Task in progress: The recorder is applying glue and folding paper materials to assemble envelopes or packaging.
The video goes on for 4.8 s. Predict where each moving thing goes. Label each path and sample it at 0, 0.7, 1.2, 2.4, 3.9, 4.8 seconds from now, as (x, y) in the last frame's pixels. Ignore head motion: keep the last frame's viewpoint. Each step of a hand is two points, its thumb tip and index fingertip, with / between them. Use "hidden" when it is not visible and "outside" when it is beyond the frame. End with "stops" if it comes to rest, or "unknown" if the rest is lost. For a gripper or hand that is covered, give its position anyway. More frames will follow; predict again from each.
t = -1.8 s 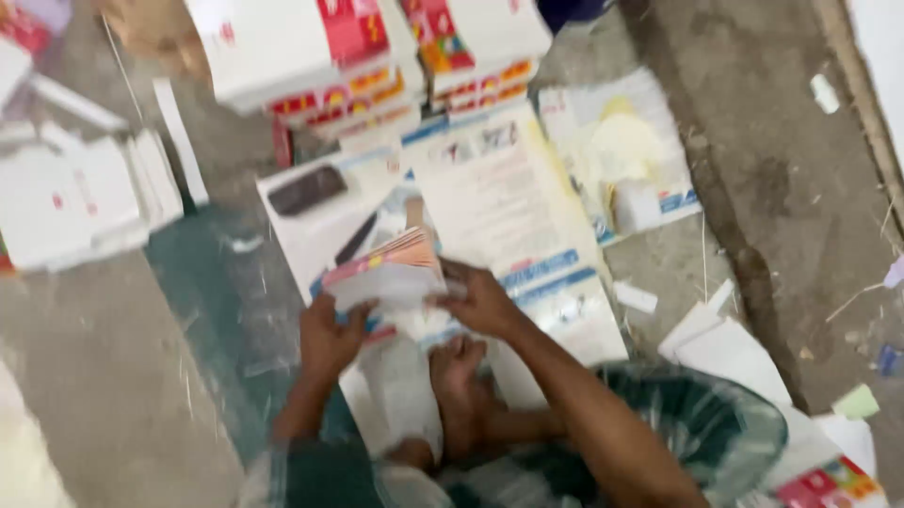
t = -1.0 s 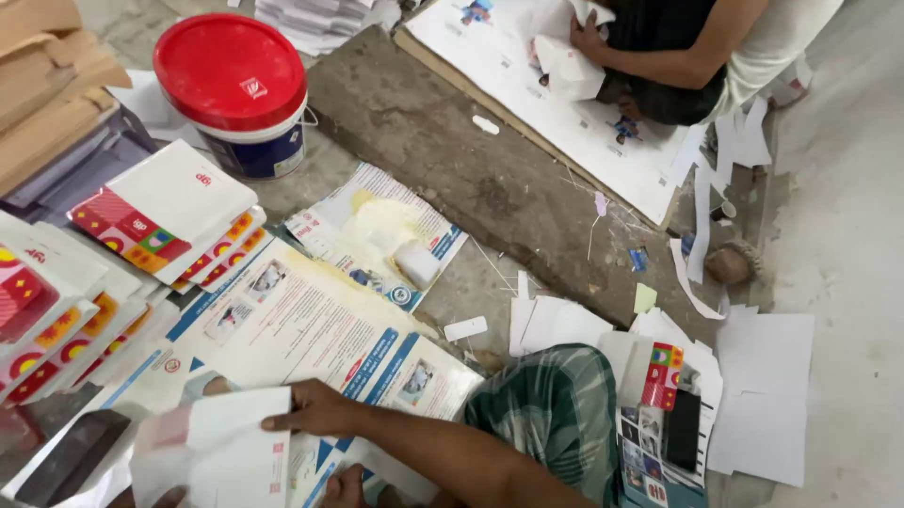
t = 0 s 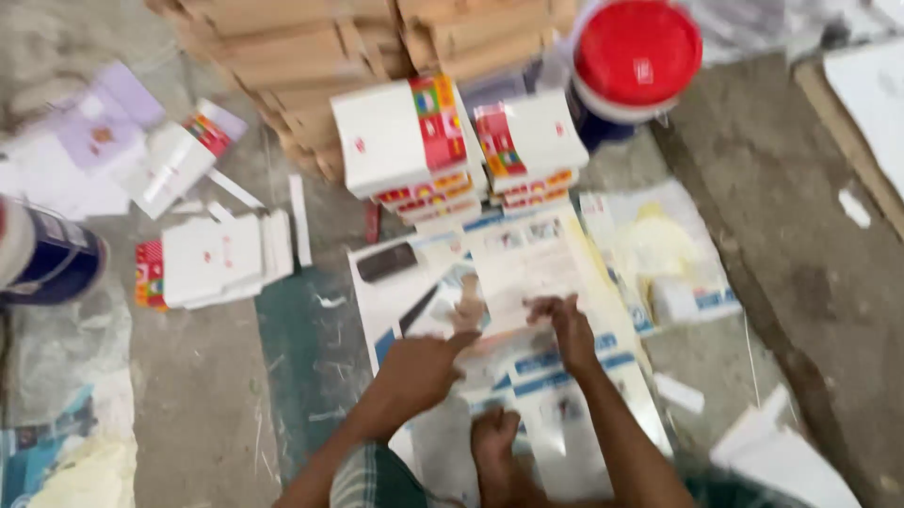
stack of white envelope blanks with colorful print: (501, 343) (450, 370) (451, 394) (461, 333) (488, 353) (461, 380)
left hand: (450, 371)/(461, 331) (421, 373)/(406, 341) (430, 391)/(419, 348) (477, 365)/(462, 327) (451, 376)/(440, 344) (462, 381)/(434, 341)
right hand: (571, 289)/(529, 296) (505, 307)/(459, 315) (502, 349)/(491, 340) (483, 376)/(478, 357) (524, 347)/(498, 314) (522, 324)/(491, 336)

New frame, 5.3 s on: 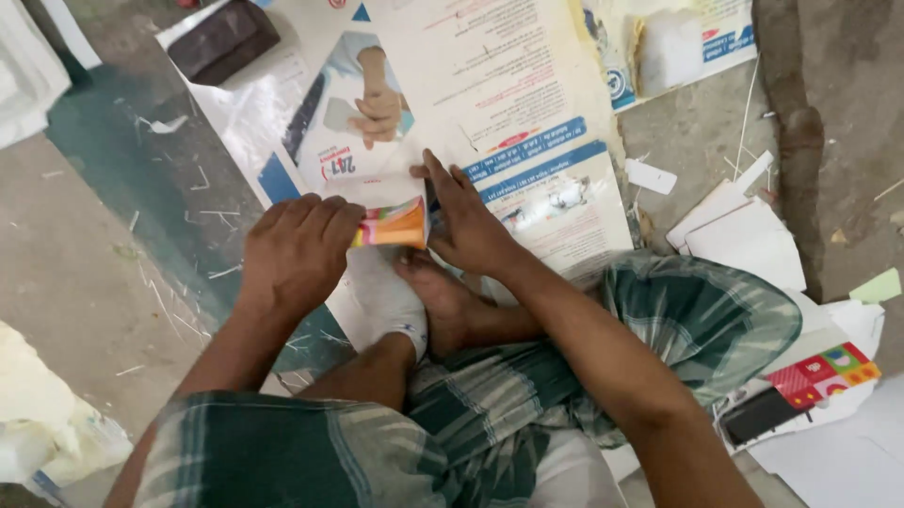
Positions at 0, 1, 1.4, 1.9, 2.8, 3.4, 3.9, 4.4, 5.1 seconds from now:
stack of white envelope blanks with colorful print: (379, 222) (398, 177) (373, 196) (397, 157) (412, 165) (428, 157) (442, 159) (461, 155) (465, 162)
white glue applicator block: (667, 51) (667, 51) (667, 51) (667, 51) (667, 51) (667, 51) (667, 51) outside (502, 103)
left hand: (340, 230)/(352, 204) (356, 187)/(342, 156) (423, 221)/(442, 145) (376, 161)/(346, 125) (406, 225)/(399, 169) (399, 228)/(426, 163) (405, 227)/(436, 163) (423, 223)/(428, 152) (454, 184)/(419, 117)
right hand: (434, 236)/(430, 152) (422, 165)/(420, 138) (421, 190)/(427, 153) (427, 161)/(446, 159) (447, 175)/(462, 160) (491, 161)/(514, 178) (502, 161)/(527, 176) outside (517, 143)/(533, 97)

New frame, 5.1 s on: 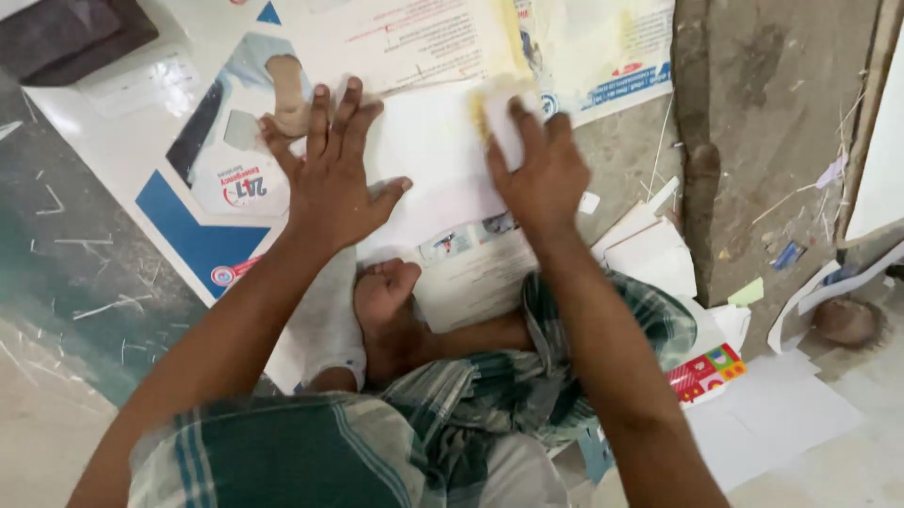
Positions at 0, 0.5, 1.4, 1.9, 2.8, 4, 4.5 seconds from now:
stack of white envelope blanks with colorful print: (421, 172) (404, 186) (381, 201) (386, 198) (415, 173) (398, 176) (394, 188)
white glue applicator block: (506, 120) (436, 154) (433, 126) (405, 134) (609, 83) (571, 94) (571, 94)
left hand: (407, 194)/(372, 117) (415, 208)/(358, 107) (408, 211)/(372, 122) (400, 210)/(332, 112) (404, 204)/(334, 98) (394, 219)/(326, 118) (386, 223)/(321, 128)
right hand: (481, 158)/(502, 113) (455, 165)/(478, 118) (419, 160)/(447, 102) (412, 152)/(438, 108) (564, 99)/(608, 79) (461, 200)/(490, 147) (486, 211)/(499, 156)

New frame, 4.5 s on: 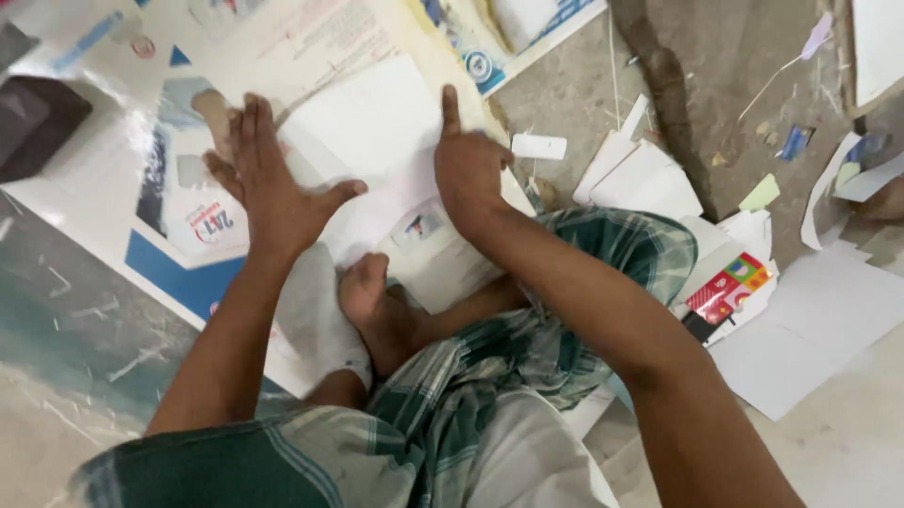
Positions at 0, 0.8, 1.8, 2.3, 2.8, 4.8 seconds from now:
stack of white envelope blanks with colorful print: (360, 155) (376, 137) (372, 104) (355, 138) (355, 158) (330, 190)
small batch of white envelope blanks: hidden (12, 312) outside stops
left hand: (359, 190)/(267, 114) (19, 260)/outside (317, 100)/(305, 86) (307, 134)/(286, 94) (340, 123)/(340, 93) (258, 235)/(265, 212)
right hand: (464, 154)/(459, 92) (386, 179)/(376, 146) (430, 118)/(435, 104) (407, 135)/(417, 126) (409, 220)/(411, 213) (359, 171)/(346, 137)

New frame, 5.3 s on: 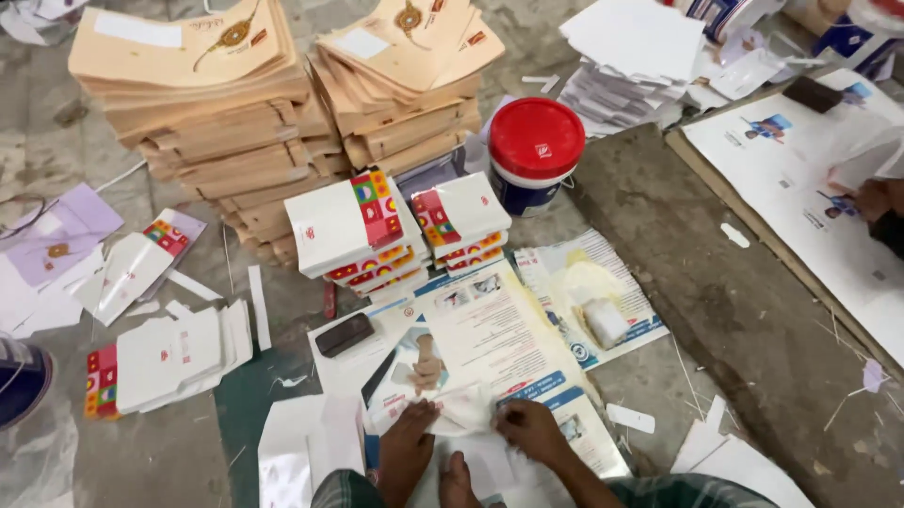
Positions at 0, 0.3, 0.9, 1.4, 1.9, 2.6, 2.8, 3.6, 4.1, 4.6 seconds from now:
right hand: (499, 411)/(499, 413) (504, 402)/(498, 397) (495, 405)/(490, 390) (495, 409)/(500, 404) (495, 397)/(493, 384) (495, 398)/(491, 388) (488, 408)/(482, 396) (493, 397)/(487, 385) (479, 412)/(470, 398) (480, 392)/(473, 373)

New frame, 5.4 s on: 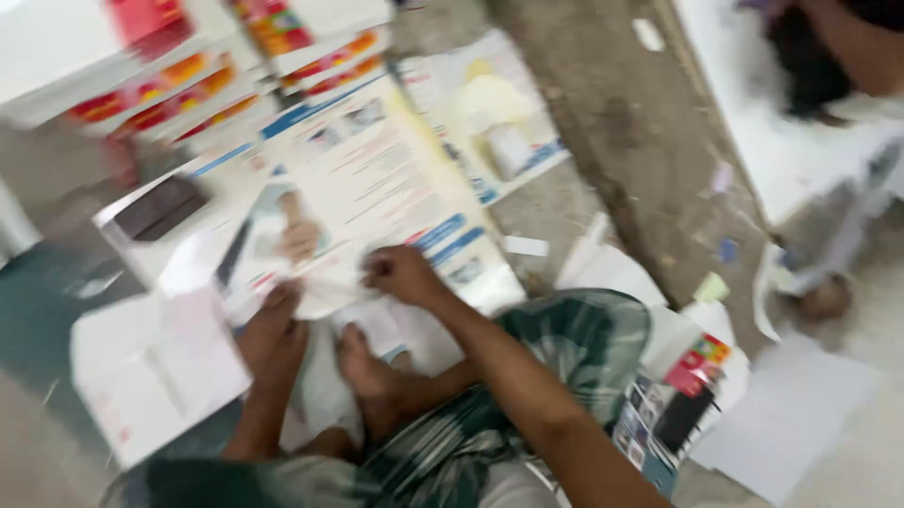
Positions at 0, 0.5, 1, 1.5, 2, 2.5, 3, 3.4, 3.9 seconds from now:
stack of white envelope blanks with colorful print: (339, 296) (357, 296) (331, 298) (333, 298) (336, 302) (321, 301) (319, 308) stops
right hand: (365, 284)/(365, 270) (377, 281)/(367, 259) (359, 284)/(350, 253) (366, 284)/(366, 273) (357, 280)/(350, 258) (358, 292)/(356, 285) (344, 295)/(337, 276) (349, 293)/(343, 274) (350, 290)/(348, 278)

